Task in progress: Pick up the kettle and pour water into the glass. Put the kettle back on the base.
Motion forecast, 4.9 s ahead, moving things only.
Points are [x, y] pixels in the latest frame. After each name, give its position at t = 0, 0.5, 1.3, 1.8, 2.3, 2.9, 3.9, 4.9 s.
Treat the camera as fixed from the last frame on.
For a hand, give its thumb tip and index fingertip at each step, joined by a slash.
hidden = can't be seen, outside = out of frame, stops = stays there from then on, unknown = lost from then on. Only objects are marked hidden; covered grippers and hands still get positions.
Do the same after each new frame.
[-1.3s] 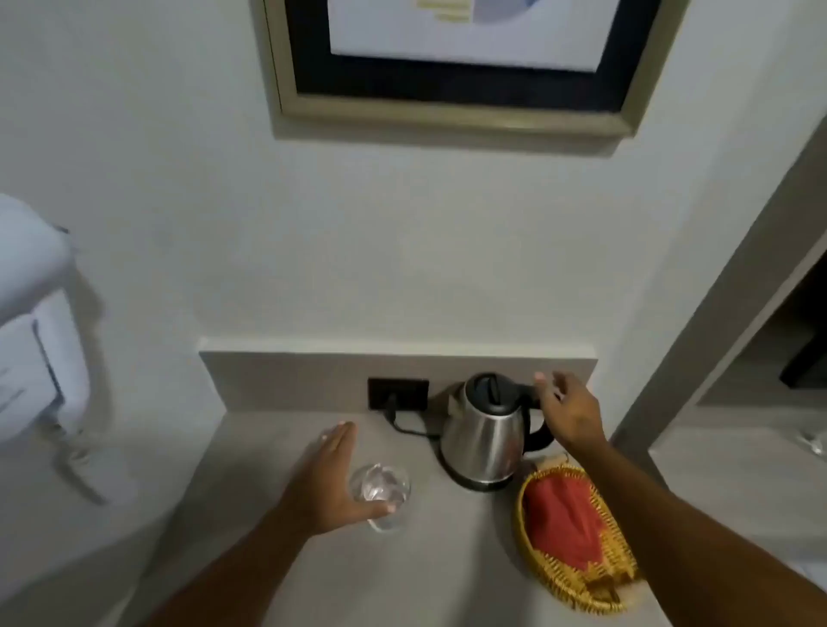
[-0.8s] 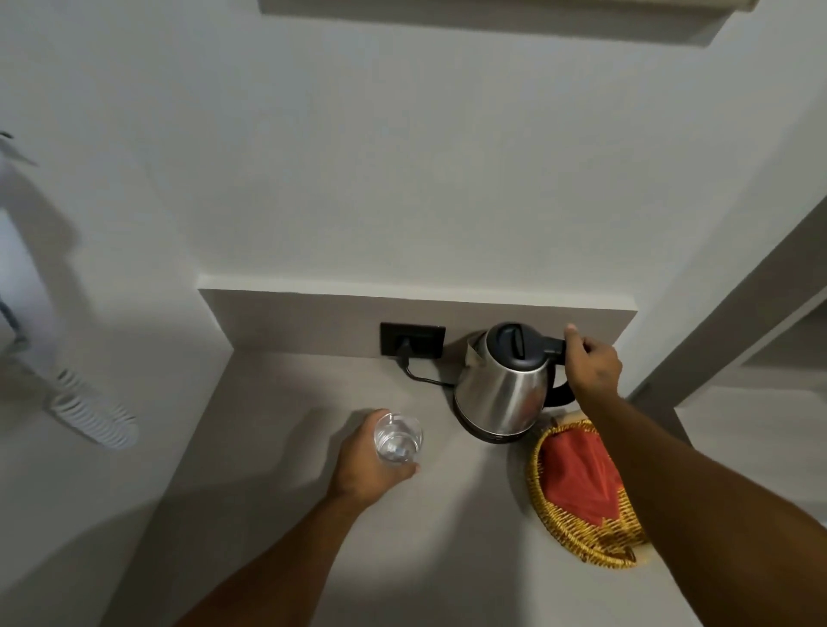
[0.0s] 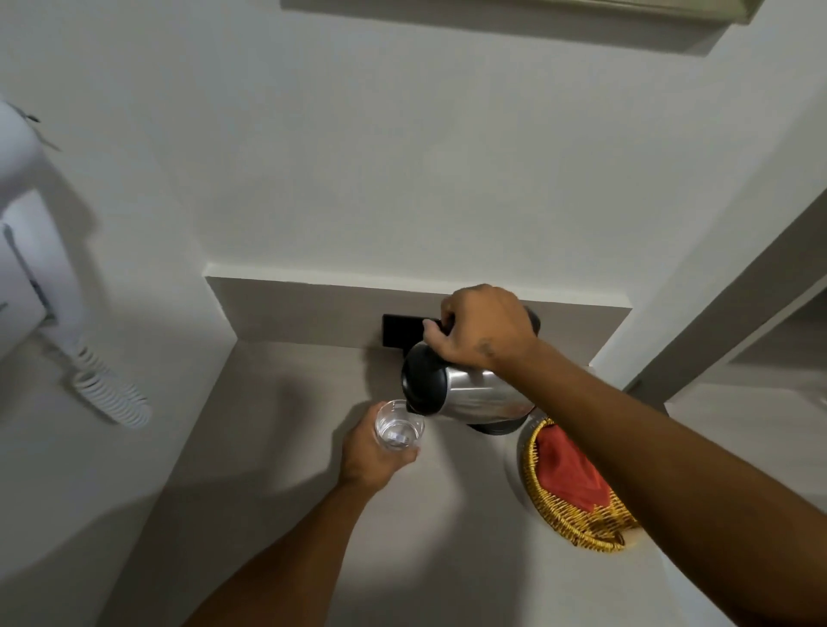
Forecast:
stainless steel electric kettle: [470, 378] [469, 366] [486, 345] [487, 346] [488, 352] [488, 390] [504, 365] [503, 372]
right hand: [429, 320]/[453, 332] [397, 334]/[425, 337] [408, 317]/[426, 320] [411, 314]/[429, 317] [409, 320]/[430, 322] [468, 321]/[485, 336] [562, 326]/[565, 339] [590, 341]/[582, 352]

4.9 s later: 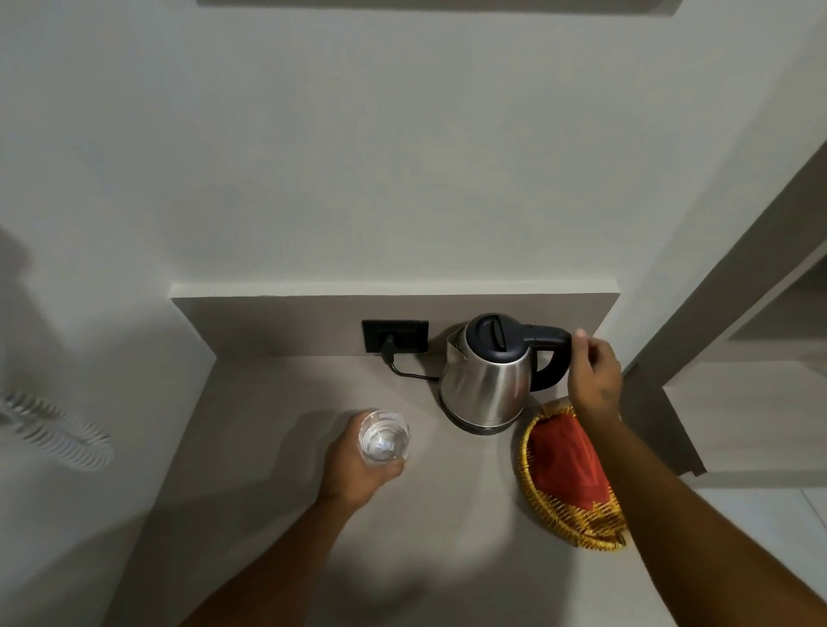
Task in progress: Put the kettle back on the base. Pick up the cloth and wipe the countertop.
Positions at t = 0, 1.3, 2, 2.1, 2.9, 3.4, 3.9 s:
clear drinking glass: [384, 438] [386, 443] [361, 401] [350, 395] [361, 427] [383, 445] [384, 446]
red cloth: [566, 460] [454, 464] [367, 472] [387, 446] [439, 447] [482, 440] [557, 446]
left hand: [402, 473]/[384, 421] [389, 488]/[363, 426] [382, 432]/[364, 384] [373, 424]/[350, 381] [383, 458]/[361, 406] [400, 480]/[382, 427] [403, 480]/[384, 427]
right hand: [575, 333]/[568, 346] [436, 482]/[461, 454] [349, 502]/[350, 464] [373, 468]/[377, 438] [430, 461]/[443, 432] [472, 451]/[487, 425] [527, 439]/[552, 422]

